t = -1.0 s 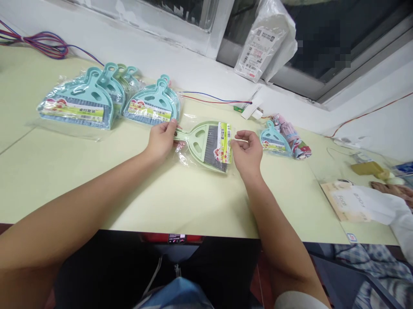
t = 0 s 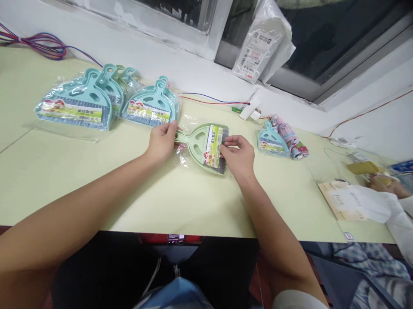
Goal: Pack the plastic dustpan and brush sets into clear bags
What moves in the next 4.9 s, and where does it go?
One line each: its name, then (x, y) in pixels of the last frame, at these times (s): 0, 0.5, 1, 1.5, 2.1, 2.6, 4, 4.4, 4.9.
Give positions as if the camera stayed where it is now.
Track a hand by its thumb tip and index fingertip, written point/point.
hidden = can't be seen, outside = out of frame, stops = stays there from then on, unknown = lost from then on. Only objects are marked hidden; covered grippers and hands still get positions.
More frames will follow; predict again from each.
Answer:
green dustpan and brush set: (206, 146) (205, 147) (205, 147) (205, 147) (199, 141) (197, 140) (197, 140) (193, 148) (174, 154)
colorful label card: (213, 147) (212, 147) (212, 148) (210, 148) (206, 143) (205, 142) (204, 142) (195, 150) (167, 162)
clear plastic bag: (203, 148) (203, 148) (203, 149) (203, 149) (202, 144) (200, 143) (201, 143) (192, 151) (170, 158)
left hand: (178, 120)/(180, 132) (177, 120)/(180, 132) (178, 120)/(180, 132) (176, 118)/(178, 132) (169, 114)/(171, 126) (167, 114)/(170, 125) (168, 113)/(170, 126) (171, 115)/(169, 126) (164, 111)/(164, 121)
right hand: (221, 146)/(225, 141) (219, 148)/(224, 142) (219, 148)/(223, 142) (238, 134)/(241, 137) (232, 143)/(231, 149) (231, 138)/(227, 148) (228, 145)/(232, 148) (229, 123)/(227, 125) (162, 138)/(167, 132)

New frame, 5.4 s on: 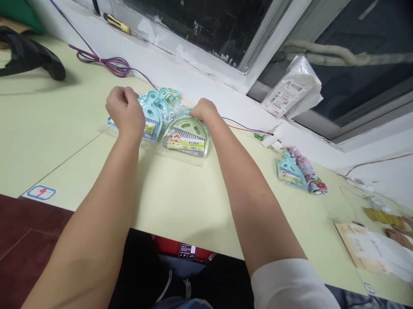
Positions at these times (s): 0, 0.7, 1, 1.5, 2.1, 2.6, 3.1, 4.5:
green dustpan and brush set: (187, 135) (197, 132) (201, 140) stops
clear plastic bag: (185, 140) (197, 140) (203, 146) stops
small blue dustpan: (290, 172) (290, 172) (290, 172) (291, 169) (291, 169) (291, 168) (285, 171) (244, 181)
small blue brush: (290, 170) (290, 170) (290, 170) (291, 167) (291, 167) (291, 166) (284, 169) (242, 179)
colorful label card: (290, 179) (290, 179) (290, 179) (291, 177) (291, 176) (290, 176) (291, 179) (257, 190)
clear plastic bag: (290, 175) (290, 175) (290, 175) (292, 174) (293, 173) (292, 172) (288, 174) (250, 185)
left hand: (124, 88)/(136, 96) (184, 144)/(177, 152) (198, 143)/(189, 151) (189, 169)/(180, 160) (187, 161)/(182, 152) (236, 167)/(224, 172) (233, 175)/(222, 181) (224, 163)/(226, 159)
right hand: (192, 115)/(196, 112) (223, 112)/(224, 116) (295, 151)/(292, 152) (305, 175)/(303, 174) (301, 175)/(299, 175) (287, 177)/(290, 176) (271, 180)/(269, 181) (262, 180)/(261, 184)

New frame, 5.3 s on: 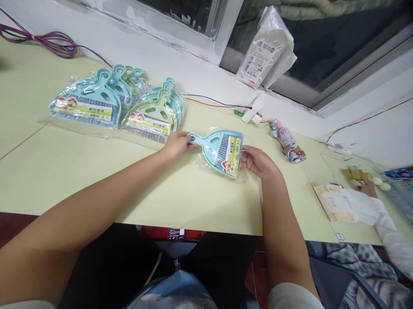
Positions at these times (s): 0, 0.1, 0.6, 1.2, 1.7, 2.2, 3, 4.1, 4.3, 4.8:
small blue dustpan: (221, 152) (221, 152) (221, 153) (227, 146) (229, 145) (260, 147) (225, 141) (220, 153) stops
small blue brush: (219, 150) (219, 150) (219, 151) (225, 144) (227, 143) (258, 146) (224, 139) (219, 151) stops
colorful label card: (232, 157) (232, 158) (232, 159) (237, 152) (238, 152) (270, 154) (237, 148) (230, 157) (230, 156) (236, 152)
clear plastic bag: (224, 155) (224, 155) (223, 156) (222, 149) (223, 146) (214, 142) (218, 161) (221, 163) stops
left hand: (192, 139)/(195, 139) (193, 140)/(195, 139) (195, 137)/(197, 136) (207, 147)/(205, 139) (203, 142)/(201, 135) (193, 133)/(191, 127) (202, 165)/(202, 161) (201, 156)/(202, 140) stops
right hand: (241, 147)/(235, 149) (240, 146)/(234, 149) (232, 153)/(230, 149) (236, 149)/(236, 144) (238, 148)/(243, 142) (269, 152)/(272, 147) (235, 145)/(236, 142) (230, 152)/(235, 151) (235, 148)/(238, 148) (231, 156)/(239, 147)

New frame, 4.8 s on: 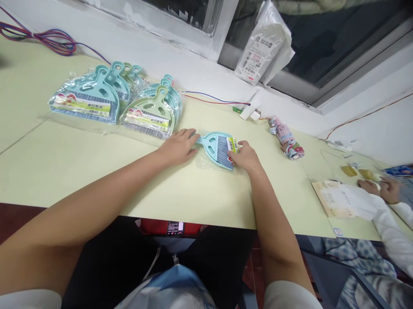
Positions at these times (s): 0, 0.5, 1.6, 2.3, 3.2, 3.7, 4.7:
small blue dustpan: (217, 149) (217, 149) (215, 148) (220, 157) (214, 148) stops
small blue brush: (216, 147) (216, 148) (212, 145) (215, 150) (255, 149) (255, 154) (243, 157)
colorful label card: (233, 148) (248, 153) (239, 154) stops
left hand: (196, 149)/(200, 137) (196, 149)/(199, 138) (197, 140)/(199, 134) (208, 142)/(206, 132) (199, 138)/(193, 129) (194, 140)/(192, 128) (190, 138)/(191, 134)
right hand: (229, 152)/(237, 144) (251, 153)/(256, 148) (211, 148)/(206, 142) (214, 147)/(211, 140) (256, 144)/(256, 138) (257, 151)/(255, 145) (243, 151)/(239, 148)

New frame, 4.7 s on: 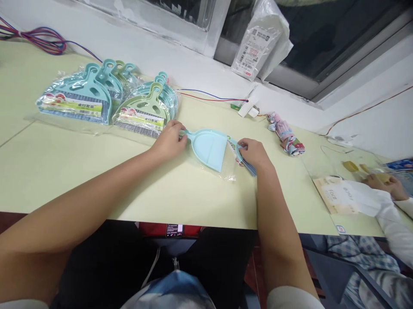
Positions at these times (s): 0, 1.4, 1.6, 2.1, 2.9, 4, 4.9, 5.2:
small blue brush: (242, 155) (253, 153) (253, 153) (253, 153) (247, 153) (252, 149) (232, 152) (212, 145)
left hand: (186, 137)/(187, 133) (190, 138)/(192, 127) (189, 139)/(193, 126) (189, 138)/(192, 128) (186, 130)/(188, 129) (188, 136)/(191, 136) (186, 133)/(189, 130) (186, 131)/(185, 120)

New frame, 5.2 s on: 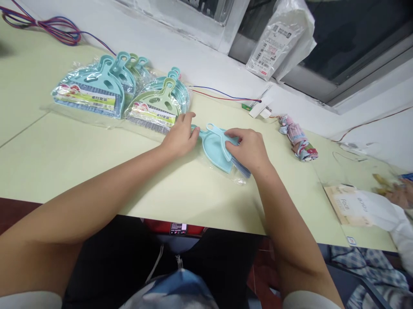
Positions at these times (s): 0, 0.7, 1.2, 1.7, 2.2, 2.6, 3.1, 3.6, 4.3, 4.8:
small blue dustpan: (218, 149) (218, 151) (217, 151) (217, 150) (216, 150) (217, 149) (219, 148) (232, 134) (277, 155) (272, 157)
small blue brush: (228, 145) (214, 147) (214, 147) (213, 147) (213, 147) (214, 146) (217, 146) (230, 133) (272, 154) (265, 156)
clear plastic bag: (231, 173) (231, 173) (231, 173) (231, 173) (231, 173) (231, 173) (231, 173) (231, 173) (226, 155) (223, 154)
left hand: (198, 129)/(198, 118) (199, 132)/(199, 128) (199, 133)/(198, 128) (199, 134)/(199, 130) (198, 134)/(199, 131) (198, 136)/(199, 131) (197, 133)/(199, 131) (200, 120)/(203, 120) (208, 157)/(210, 148) (203, 153)/(205, 148)
right hand: (229, 143)/(223, 136) (211, 143)/(206, 137) (211, 143)/(205, 138) (211, 144)/(204, 140) (210, 144)/(203, 140) (209, 144)/(201, 142) (260, 141)/(260, 146) (244, 133)/(245, 135) (290, 153)/(291, 150) (281, 155)/(287, 154)

